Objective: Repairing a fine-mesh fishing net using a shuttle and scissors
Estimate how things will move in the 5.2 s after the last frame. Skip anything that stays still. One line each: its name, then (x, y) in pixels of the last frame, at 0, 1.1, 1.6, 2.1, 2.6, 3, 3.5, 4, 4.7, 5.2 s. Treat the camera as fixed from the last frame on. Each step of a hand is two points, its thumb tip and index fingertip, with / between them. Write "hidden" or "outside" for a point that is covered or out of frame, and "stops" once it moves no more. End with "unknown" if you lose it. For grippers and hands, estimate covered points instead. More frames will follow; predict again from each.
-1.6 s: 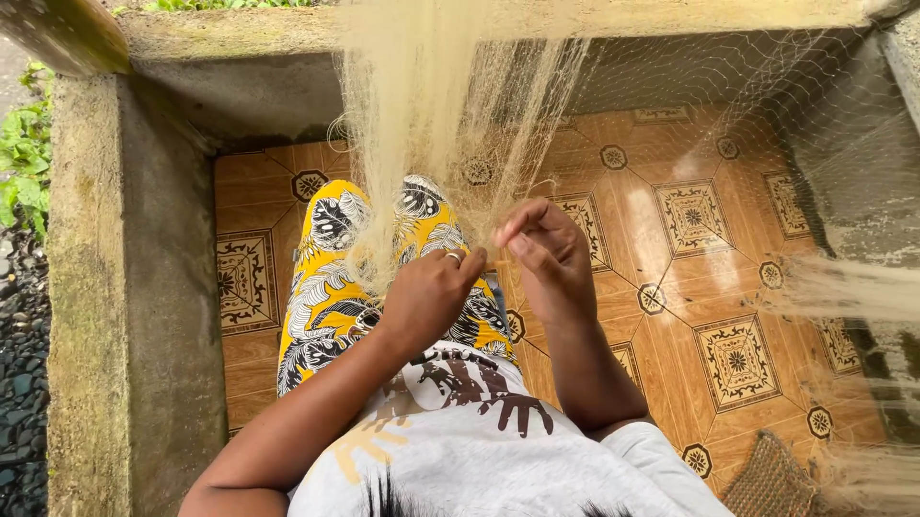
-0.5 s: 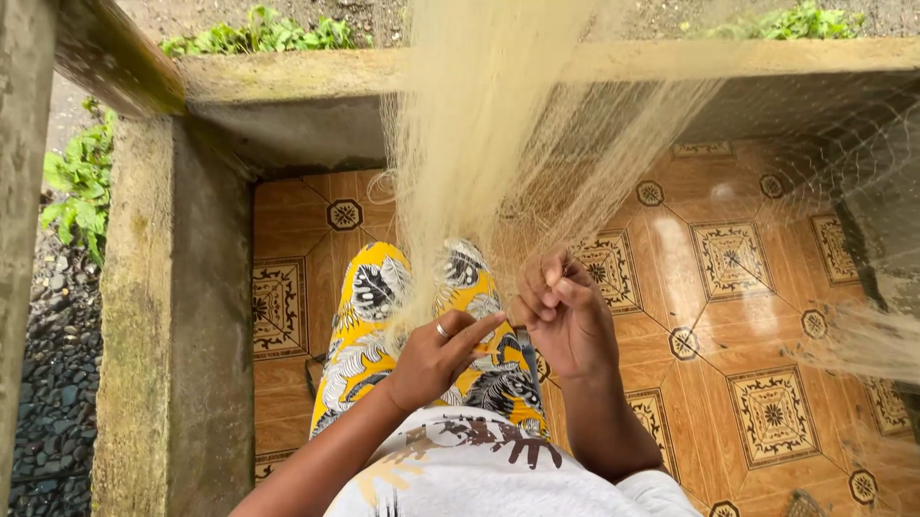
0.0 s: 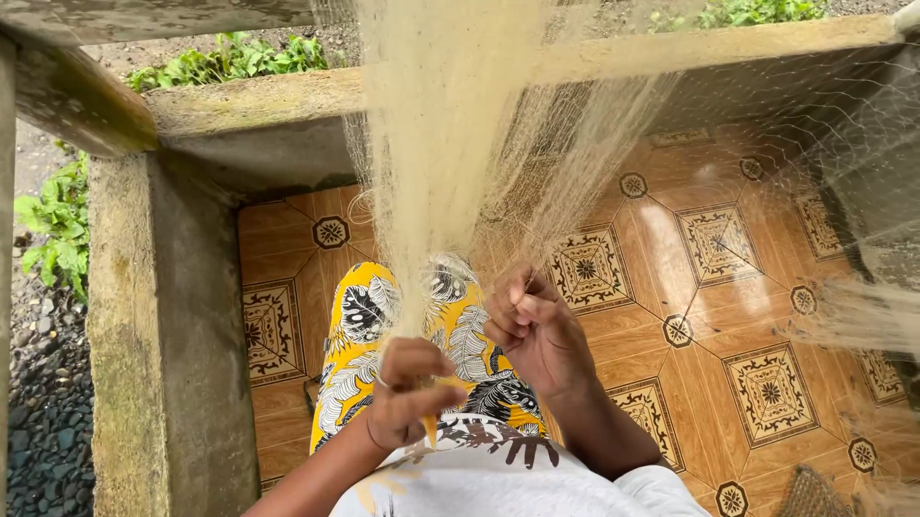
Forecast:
cream fine-mesh fishing net: (446, 151) (453, 202) (444, 198) (444, 207) (441, 247) (417, 305) (398, 355) (428, 318) (426, 315) (437, 304)
orange netting shuttle: (431, 409) (464, 401) (438, 425) (445, 417) (415, 399) (409, 383) (487, 433) (529, 417) (510, 418) (518, 417)
metal scissors with wrapped handles: hidden hidden hidden hidden hidden hidden (411, 434) (395, 436) (507, 498) (524, 477)
left hand: (446, 400)/(463, 395) (482, 387)/(485, 378) (463, 407)/(468, 397) (460, 389)/(465, 383) (445, 388)/(457, 382) (432, 381)/(451, 373) (406, 421)/(409, 415) (362, 451)/(376, 435) outside/(503, 475) (513, 490)/(508, 449)
right hand: (517, 308)/(519, 303) (516, 351)/(523, 340) (497, 376)/(489, 354) (504, 343)/(505, 335) (512, 389)/(534, 364) (502, 447)/(477, 439) (537, 421)/(532, 401) (568, 386)/(568, 361) (600, 382)/(585, 385) (599, 402)/(590, 409)

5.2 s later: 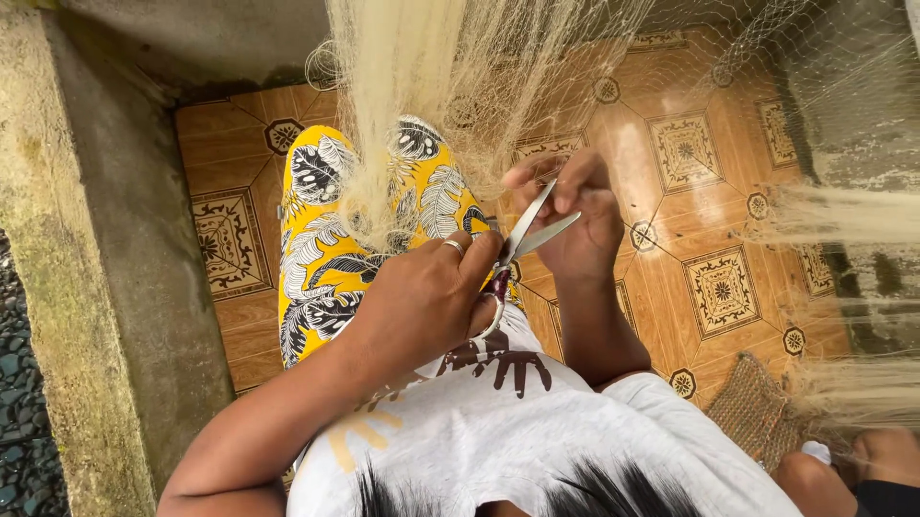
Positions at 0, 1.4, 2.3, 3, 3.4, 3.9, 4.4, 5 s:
cream fine-mesh fishing net: (402, 86) (414, 63) (413, 72) (394, 98) (420, 80) (439, 81) (444, 77) (443, 73)
orange netting shuttle: (496, 220) hidden (508, 224) (489, 210) (474, 212) (437, 252) (397, 189) (400, 172)
metal scissors with wrapped handles: (505, 264) (502, 247) (498, 258) (416, 276) (381, 284) stops
left hand: (492, 293)/(486, 252) (472, 269)/(494, 230) (464, 277)/(500, 239) (420, 277)/(416, 250) (482, 235)/(469, 208) (440, 236)/(446, 241) (402, 150)/(417, 117) (414, 138)/(415, 153)
right hand: (581, 189)/(571, 204) (573, 197)/(549, 215) (574, 192)/(554, 217) (544, 169)/(545, 184) (507, 184)/(506, 196) (523, 179)/(508, 191) (450, 246)/(451, 192) (503, 211)/(506, 162)

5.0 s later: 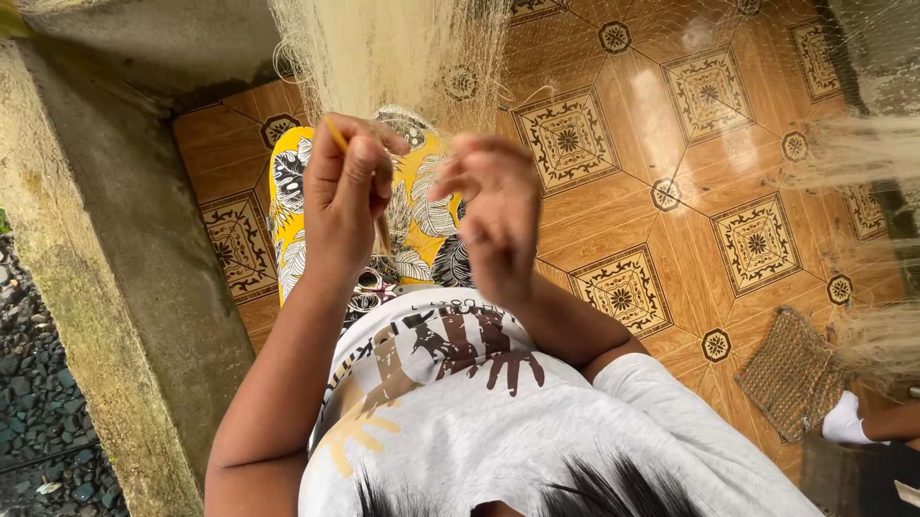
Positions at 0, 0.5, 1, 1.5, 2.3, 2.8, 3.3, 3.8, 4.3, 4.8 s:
cream fine-mesh fishing net: (385, 65) (355, 84) (336, 110) (331, 125) (318, 135) (329, 132) (338, 124) (366, 100) (342, 122) (345, 126)
orange netting shuttle: (359, 180) (303, 170) (262, 177) (266, 188) (204, 167) (254, 181) (263, 176) (319, 159) (276, 178) (303, 269)
left hand: (368, 141)/(376, 156) (307, 177)/(333, 149) (302, 165)/(297, 176) (299, 171)/(301, 185) (230, 144)/(240, 162) (294, 164)/(294, 178) (302, 154)/(300, 175) (358, 140)/(332, 173) (306, 165)/(329, 154) (287, 215)/(301, 238)
right hand: (471, 216)/(470, 160) (468, 110)/(473, 56) (381, 233)/(355, 206) (420, 132)/(415, 133) (571, 99)/(559, 112) (662, 78)/(631, 66) (684, 49)/(644, 41) (706, 35)/(664, 26) (547, 143)/(537, 168) (360, 335)/(331, 277)

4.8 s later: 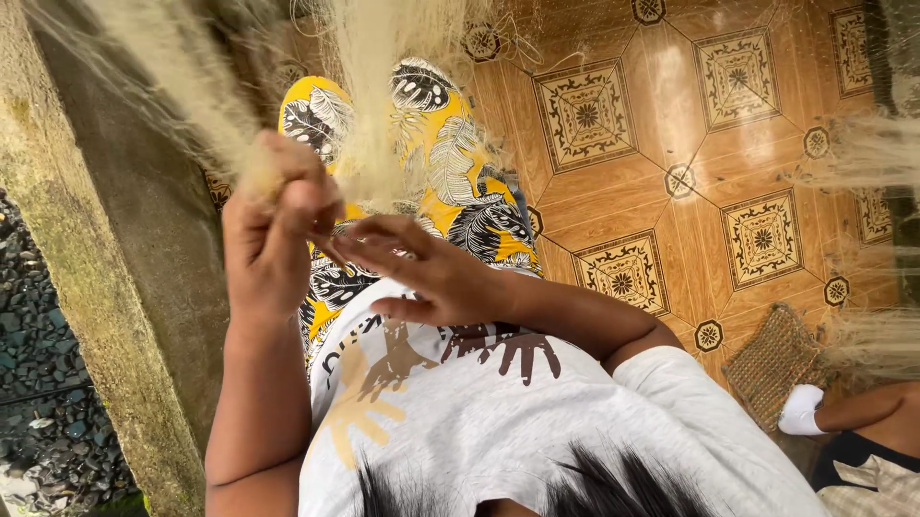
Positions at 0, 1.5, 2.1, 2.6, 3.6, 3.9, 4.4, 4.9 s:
cream fine-mesh fishing net: (377, 79) (438, 60) (346, 91) (378, 87) (360, 118) (359, 120) (383, 128) (426, 102)
orange netting shuttle: (319, 237) (399, 169) (403, 54) (355, 207) (293, 214) (276, 198) (316, 166) (359, 181)
left hand: (305, 176)/(319, 202) (405, 24)/(419, 42) (434, 52)/(444, 67) (347, 134)/(380, 86) (328, 213)/(333, 172) (301, 188)/(298, 150) (367, 102)/(373, 62) (390, 74)/(395, 88)
right hand: (371, 308)/(347, 246) outside outside/(739, 5) (484, 232)/(449, 209) (394, 121)/(401, 59) (418, 130)/(424, 126) (703, 11)/outside outside

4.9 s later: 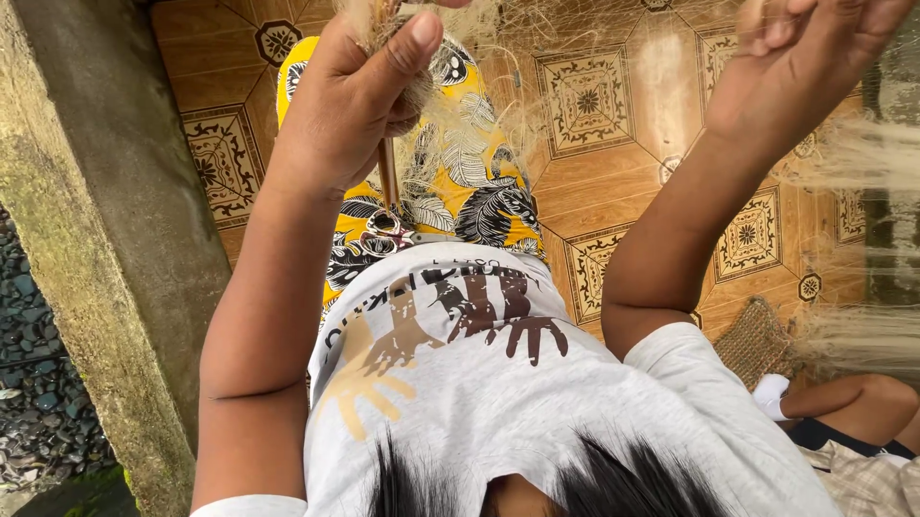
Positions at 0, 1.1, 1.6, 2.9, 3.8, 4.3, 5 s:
cream fine-mesh fishing net: (453, 65) (400, 64) (386, 66) (461, 67) (460, 73) (453, 35) (400, 63)
orange netting shuttle: (387, 144) (331, 178) (301, 158) (389, 132) (394, 131) (388, 34) (326, 152)
left hand: (431, 26)/(431, 43) (350, 91)/(379, 39) (319, 144)/(340, 86) (444, 45)/(449, 9) (460, 37)/(457, 18) (455, 41)/(445, 15) (351, 71)/(332, 28)
right hand: outside (499, 196)/(481, 140) (365, 285)/(329, 219) outside outside outside (501, 143)/(477, 150)

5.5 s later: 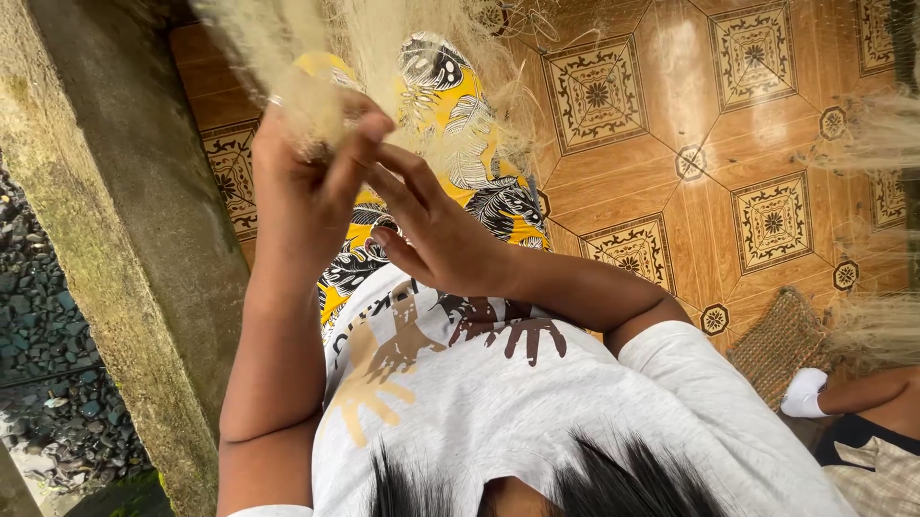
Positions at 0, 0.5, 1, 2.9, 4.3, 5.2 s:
cream fine-mesh fishing net: (377, 57) (376, 81) (383, 89) (390, 85) (384, 64) (386, 79)
orange netting shuttle: (322, 177) (332, 185) (342, 194) (345, 168) hidden (295, 178)
left hand: (391, 132)/(390, 135) (331, 127)/(353, 137) (344, 63)/(377, 67) (343, 34)/(345, 49) (322, 145)/(350, 170) (270, 49)/(304, 77)
right hand: (377, 229)/(365, 163) (462, 86)/(471, 24) (632, 9)/outside unknown

